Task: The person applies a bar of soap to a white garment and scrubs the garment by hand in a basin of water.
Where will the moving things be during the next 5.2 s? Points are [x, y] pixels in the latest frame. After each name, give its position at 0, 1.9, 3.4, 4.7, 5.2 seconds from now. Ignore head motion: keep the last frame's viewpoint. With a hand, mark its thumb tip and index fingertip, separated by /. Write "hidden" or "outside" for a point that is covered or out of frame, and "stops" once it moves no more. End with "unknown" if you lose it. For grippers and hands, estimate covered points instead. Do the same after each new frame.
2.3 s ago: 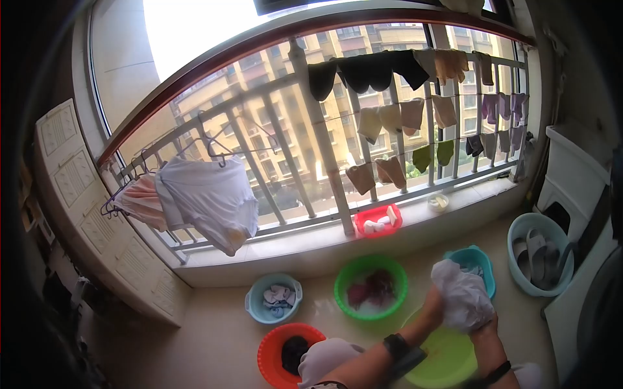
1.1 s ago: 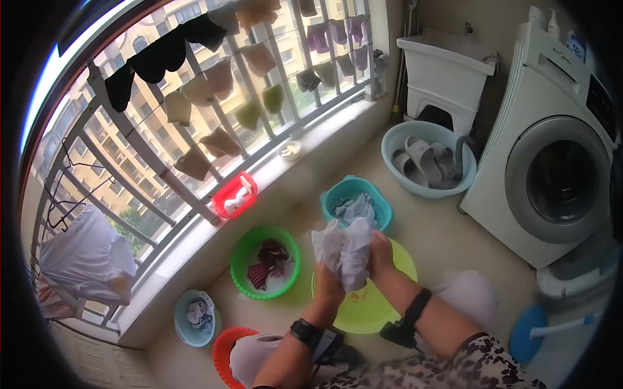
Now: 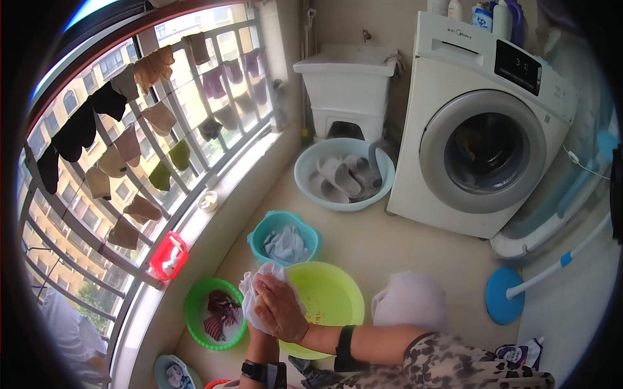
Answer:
white garment: [259, 294] [267, 299] [274, 305] [276, 295] [263, 311]
left hand: [255, 295]/[261, 277] [283, 285]/[276, 279] [259, 291]/[266, 279] [261, 288]/[265, 282] [245, 289]/[260, 283]
right hand: [259, 307]/[258, 283] [288, 266]/[280, 266] [285, 264]/[281, 261] [286, 277]/[282, 273] [267, 295]/[262, 284]

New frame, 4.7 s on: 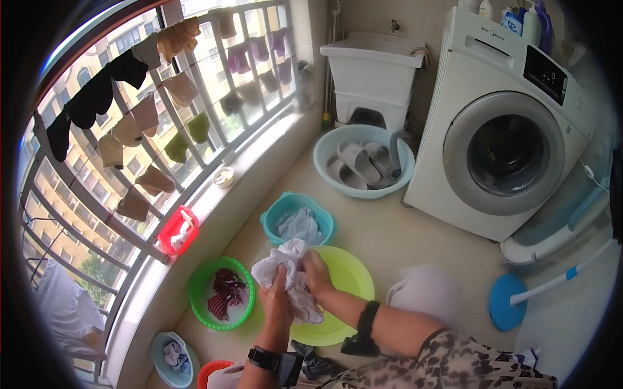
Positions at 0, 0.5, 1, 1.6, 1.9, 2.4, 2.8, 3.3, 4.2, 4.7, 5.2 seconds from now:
white garment: [291, 276] [277, 292] [292, 293] [294, 300] [268, 291] [293, 284] [268, 280] [256, 237] [144, 290] [140, 302] [169, 285]
bar of soap: hidden hidden hidden [297, 262] [282, 290] [326, 237] [305, 245] [342, 137] [303, 271] [230, 267] [322, 295]
left hand: [278, 268]/[282, 263] [259, 269]/[276, 263] [265, 275]/[281, 268] [285, 276]/[287, 273] [271, 274]/[274, 275] [261, 263]/[274, 260] [215, 255]/[235, 245] [193, 259]/[196, 254] [106, 285]/[112, 262] [110, 300]/[112, 286] [140, 276]/[145, 262]
right hand: [303, 259]/[299, 254] [284, 276]/[280, 263] [304, 261]/[301, 254] [287, 265]/[291, 257] [272, 292]/[275, 279] [315, 235]/[312, 236] [294, 246]/[292, 240] [335, 127]/[320, 123] [297, 254]/[295, 258] [244, 269]/[242, 264] [327, 287]/[329, 281]

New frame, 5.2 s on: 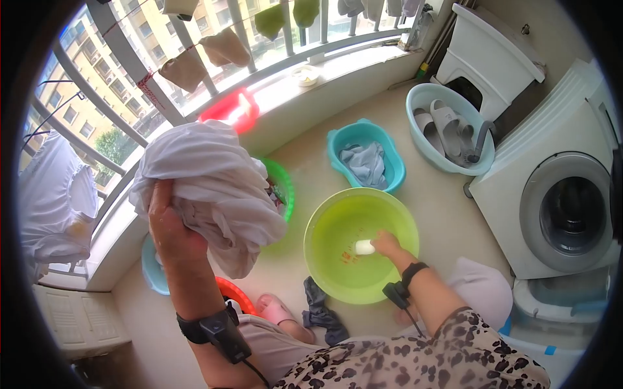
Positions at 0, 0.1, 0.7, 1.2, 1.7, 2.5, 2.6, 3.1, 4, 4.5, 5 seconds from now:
white garment: [211, 190] [227, 191] [393, 214] [445, 185] [476, 192] [380, 229] [381, 222] [413, 198] [384, 190] [413, 194] [393, 216]
left hand: [166, 165]/[181, 143] [188, 161]/[205, 140] [370, 196]/[374, 172] [338, 181]/[344, 165] [351, 203]/[347, 178] [346, 174]/[375, 154] [344, 179]/[357, 162] [398, 216]/[394, 179] [342, 147]/[378, 135] [293, 144]/[344, 130] [306, 141]/[360, 138]
right hand: [373, 240]/[376, 234] [374, 227]/[379, 219] [470, 164]/[448, 151] [567, 134]/[542, 116] [606, 159]/[585, 122] [413, 221]/[397, 191] [435, 195]/[412, 181] [473, 157]/[449, 147] [464, 199]/[469, 179] [505, 142]/[483, 141] [482, 173]/[451, 166]

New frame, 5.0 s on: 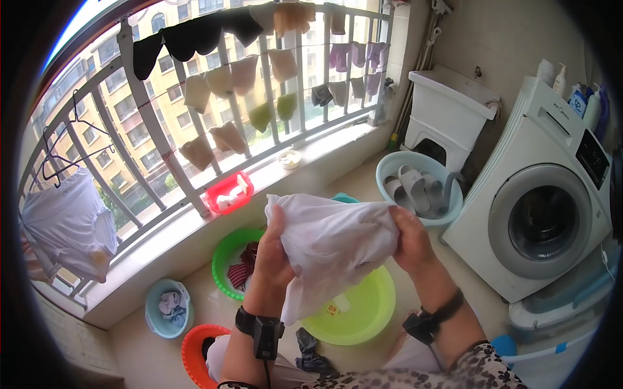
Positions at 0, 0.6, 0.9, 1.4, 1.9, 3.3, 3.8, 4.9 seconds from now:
white garment: [331, 246] [347, 259] [335, 253] [337, 251] [325, 239] [333, 248] [323, 242] [355, 244]
left hand: [280, 207]/[310, 205] [302, 218]/[331, 213] [308, 219]/[337, 217] [301, 219]/[323, 216] [252, 203]/[260, 201] [252, 106]/[272, 111] [250, 129]/[251, 127] [364, 299]/[368, 272]
right hand: [387, 213]/[369, 214] [387, 204]/[384, 207] [361, 242]/[354, 243] [391, 211]/[389, 210] [399, 218]/[402, 207] [434, 128]/[414, 122] [363, 113]/[348, 128] [385, 140]/[372, 152]

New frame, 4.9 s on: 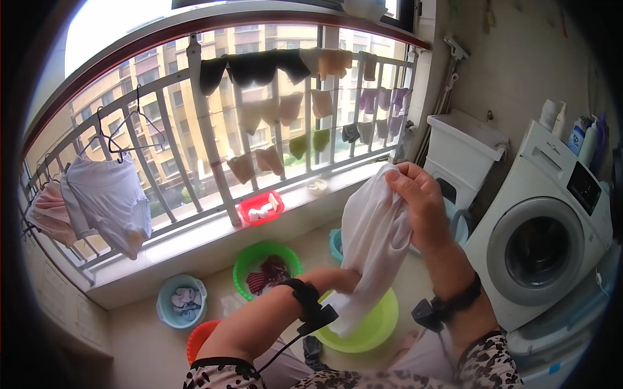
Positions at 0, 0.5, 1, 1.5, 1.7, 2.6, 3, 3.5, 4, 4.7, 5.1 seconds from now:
white garment: [372, 243] [363, 227] [374, 253] [351, 241] [360, 228] [348, 253] [345, 248] [353, 242] [370, 243] [318, 241] [347, 235]
left hand: [373, 297]/[378, 279] [279, 199]/[273, 197] [376, 225]/[366, 204] [341, 205]/[351, 193] [323, 198]/[331, 193] [340, 193]/[355, 200] [353, 197]/[360, 200] [348, 198]/[356, 198] [334, 207]/[347, 205] [283, 199]/[295, 194] [317, 213]/[328, 212]
right hand: [395, 172]/[388, 177] [447, 152]/[442, 155] [380, 171]/[374, 169] [385, 207]/[377, 203] [420, 170]/[407, 172] [397, 202]/[386, 207] [345, 260]/[339, 254] [372, 256]/[363, 249] [430, 212]/[426, 205] [348, 314]/[349, 306] [352, 313]/[353, 311]

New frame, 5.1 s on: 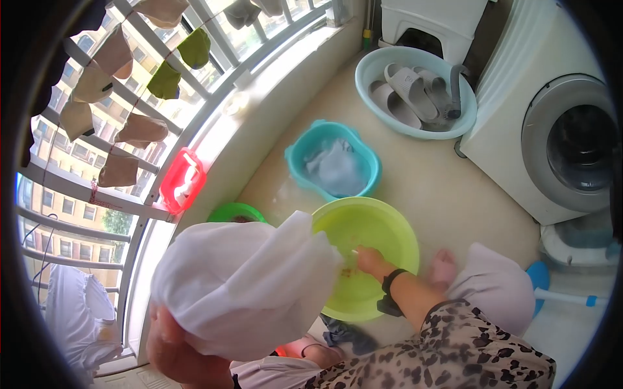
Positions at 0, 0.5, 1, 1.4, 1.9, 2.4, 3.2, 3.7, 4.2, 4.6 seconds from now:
white garment: [245, 284] [341, 328] [348, 351] [336, 330] [354, 294] [363, 299] [339, 296] [348, 314] [357, 301] [366, 304]
bar of soap: [355, 253] [418, 381] outside [345, 338] hidden [409, 382] outside hidden hidden hidden
left hand: [139, 312]/[168, 266] [339, 302]/[330, 303] [336, 354]/[351, 344] [303, 339]/[297, 330] [304, 327]/[293, 313] [330, 312]/[343, 302] [315, 284]/[346, 274] [295, 282]/[324, 263] [297, 287]/[319, 259] [302, 283]/[340, 263]
right hand: [357, 258]/[357, 252] [375, 273]/[381, 258] [351, 323]/[338, 288] [347, 289]/[348, 268] [427, 225]/[419, 213] [381, 227]/[382, 212] [319, 358]/[313, 338] [307, 317]/[294, 289] [316, 299]/[306, 271] [322, 287]/[316, 268]

